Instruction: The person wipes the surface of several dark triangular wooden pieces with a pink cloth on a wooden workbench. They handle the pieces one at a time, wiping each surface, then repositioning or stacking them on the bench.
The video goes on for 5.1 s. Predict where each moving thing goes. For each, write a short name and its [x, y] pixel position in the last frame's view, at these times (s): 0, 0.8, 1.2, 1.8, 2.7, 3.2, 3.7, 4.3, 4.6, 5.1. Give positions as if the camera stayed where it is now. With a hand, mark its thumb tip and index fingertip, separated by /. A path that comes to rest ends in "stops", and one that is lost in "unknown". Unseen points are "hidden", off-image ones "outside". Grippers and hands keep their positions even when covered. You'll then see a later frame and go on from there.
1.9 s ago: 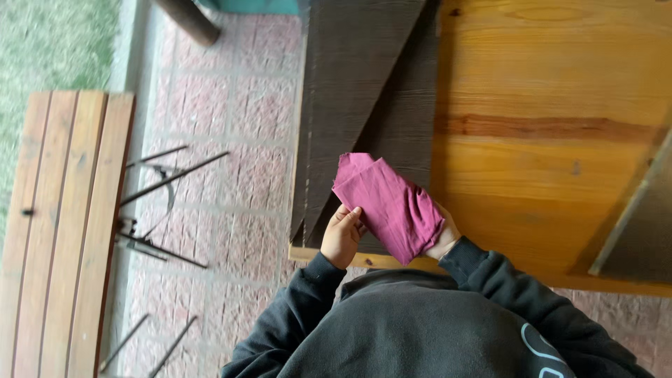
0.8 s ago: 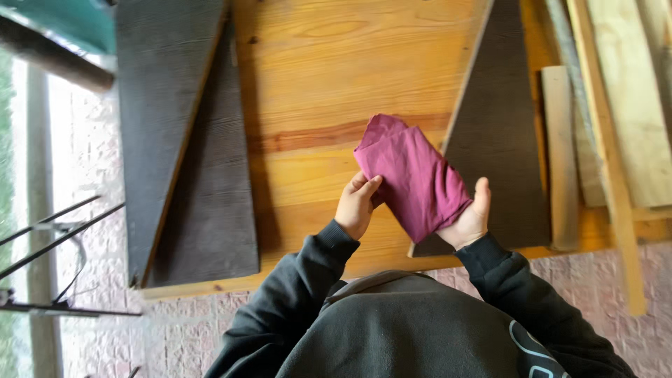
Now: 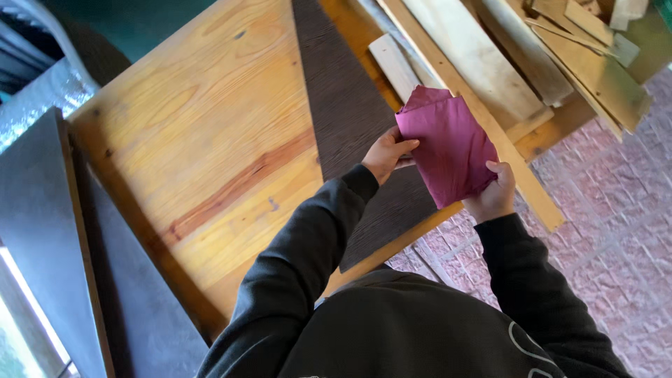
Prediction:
pink cloth: [447, 145] [452, 137] [453, 124] [462, 133] stops
dark triangular wooden piece: [47, 226] [47, 226] [47, 226] [47, 226] [47, 226] [70, 248] [69, 243] [67, 245] [69, 241] [69, 231]
left hand: [419, 142]/[418, 131] [416, 129]/[412, 111] [384, 150]/[387, 138] [235, 283]/[231, 268] outside [49, 359]/[51, 348] [73, 348]/[72, 333] [100, 329]/[100, 317] [96, 331]/[94, 318] [90, 325]/[87, 310]
right hand: [488, 163]/[476, 139] [484, 149]/[498, 129] [447, 165]/[460, 141] [288, 241]/[283, 226] [129, 328]/[123, 317] [95, 311]/[109, 287] [85, 306]/[100, 297] [53, 294]/[70, 293] [67, 281]/[76, 270] [68, 267]/[75, 253]

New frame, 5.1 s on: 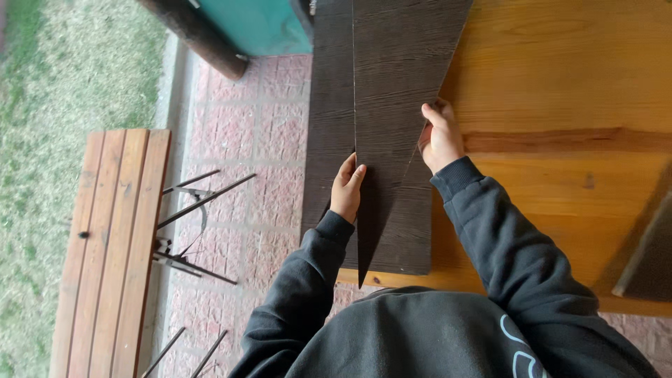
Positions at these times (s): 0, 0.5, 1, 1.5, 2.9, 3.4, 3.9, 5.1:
dark triangular wooden piece: [401, 73] [520, 66] [611, 75] [642, 84] [652, 85] stops
left hand: [363, 163]/[358, 149] [467, 165]/[459, 148] [565, 167]/[552, 150] [612, 159]/[594, 148] [626, 171]/[599, 156] [638, 158]/[634, 139] outside outside
right hand: [420, 102]/[427, 94] [555, 109]/[560, 103] [656, 113]/[659, 109] outside outside outside outside outside

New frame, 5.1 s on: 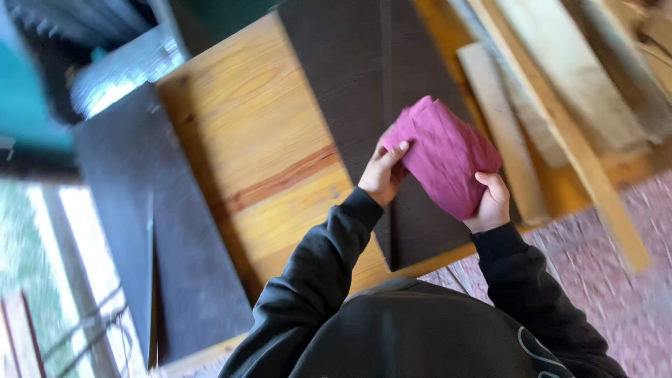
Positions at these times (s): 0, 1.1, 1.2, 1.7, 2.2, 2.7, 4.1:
pink cloth: [443, 155] [193, 262] [188, 258] [182, 176] [129, 134] [136, 104] [129, 102]
left hand: [408, 144]/[397, 124] [178, 263]/[174, 256] [169, 259]/[165, 253] [173, 178]/[175, 175] [137, 158]/[127, 146] [140, 159]/[127, 142] [140, 161]/[137, 146]
right hand: [475, 175]/[474, 145] [212, 251]/[213, 236] [211, 248]/[213, 233] [182, 175]/[188, 168] [149, 172]/[124, 131] [159, 138]/[148, 108] [146, 118]/[137, 103]

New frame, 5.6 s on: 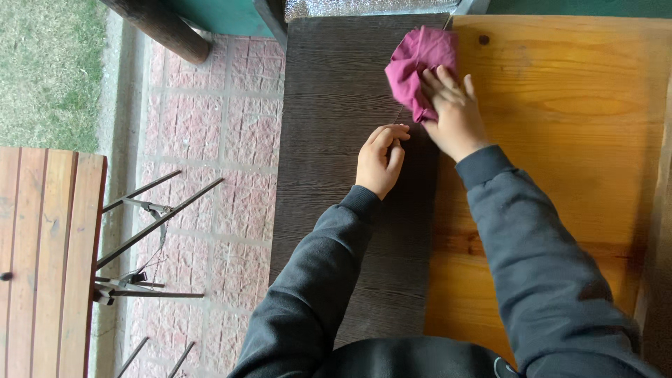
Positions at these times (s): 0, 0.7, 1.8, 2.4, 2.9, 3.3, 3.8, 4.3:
pink cloth: [420, 68] [419, 78] [408, 114] [408, 120] [398, 139] [395, 141] [393, 166] [400, 164]
left hand: [395, 144]/[408, 140] [399, 140]/[406, 137] [380, 178]/[385, 174] [375, 191]/[381, 188] [368, 193]/[372, 183] [361, 198]/[373, 181] [319, 224]/[334, 212] [333, 229]/[343, 224]
right hand: [423, 118]/[421, 87] [426, 135]/[417, 99] [390, 172]/[400, 126] [390, 183]/[397, 136] [381, 198]/[389, 156] [380, 194]/[384, 157] [392, 221]/[384, 186] [397, 219]/[385, 189]

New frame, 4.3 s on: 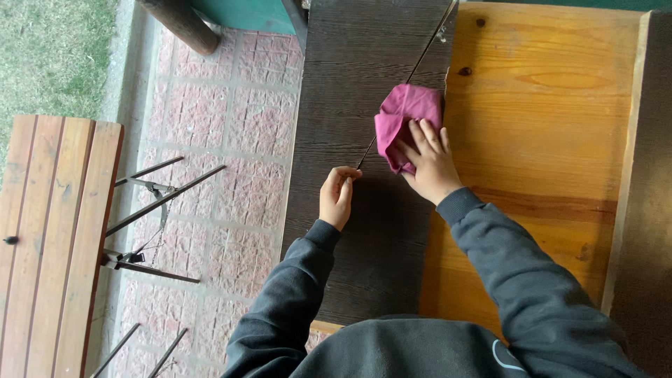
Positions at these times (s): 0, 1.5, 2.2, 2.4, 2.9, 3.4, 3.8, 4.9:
pink cloth: [406, 122] [383, 136] [391, 158] [392, 156] [384, 158] [385, 153] [381, 158] [380, 161]
dark triangular wooden piece: [383, 220] [385, 227] [382, 228] [383, 232] [381, 232] [380, 229] [375, 229] [369, 227]
left hand: [346, 176]/[355, 170] [345, 180]/[356, 177] [348, 182]/[359, 180] [348, 184]/[358, 182] [348, 182]/[359, 182] [349, 181]/[360, 181] [346, 180]/[357, 181] [324, 198]/[331, 196]
right hand: [401, 175]/[392, 145] [383, 180]/[376, 155] [394, 208]/[382, 177] [378, 219]/[381, 173] [377, 211]/[381, 164] [389, 200]/[383, 172] [390, 201]/[381, 179] [387, 202]/[377, 176]

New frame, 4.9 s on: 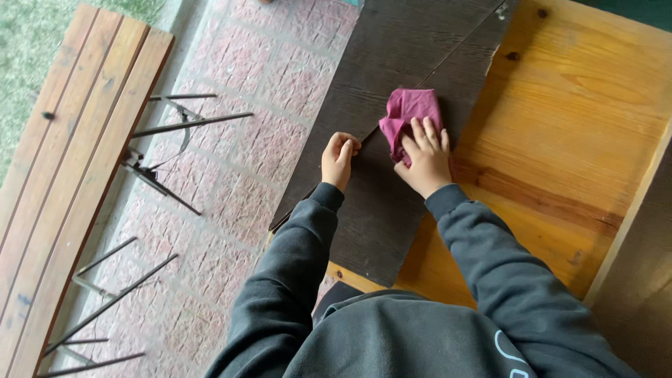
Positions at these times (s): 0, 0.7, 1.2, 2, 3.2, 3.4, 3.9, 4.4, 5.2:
pink cloth: [410, 121] [399, 143] [390, 152] [378, 159] [374, 169] [381, 163] [381, 167] [373, 183] [383, 193]
dark triangular wooden piece: [378, 194] [370, 206] [362, 203] [348, 203] [351, 209] [349, 206] [349, 200] [346, 207] [349, 209]
left hand: [348, 141]/[355, 141] [334, 174]/[340, 171] [328, 172]/[335, 171] [330, 174]/[337, 175] [325, 169]/[332, 172] [325, 169]/[333, 172] [328, 168]/[334, 172] [333, 174]/[340, 178] [331, 180]/[341, 183]
right hand: [405, 163]/[403, 135] [399, 184]/[388, 159] [385, 196]/[379, 170] [368, 194]/[372, 172] [370, 212]/[364, 188] [368, 203]/[369, 175] [363, 204]/[372, 177] [356, 220]/[366, 195] [355, 226]/[370, 201]

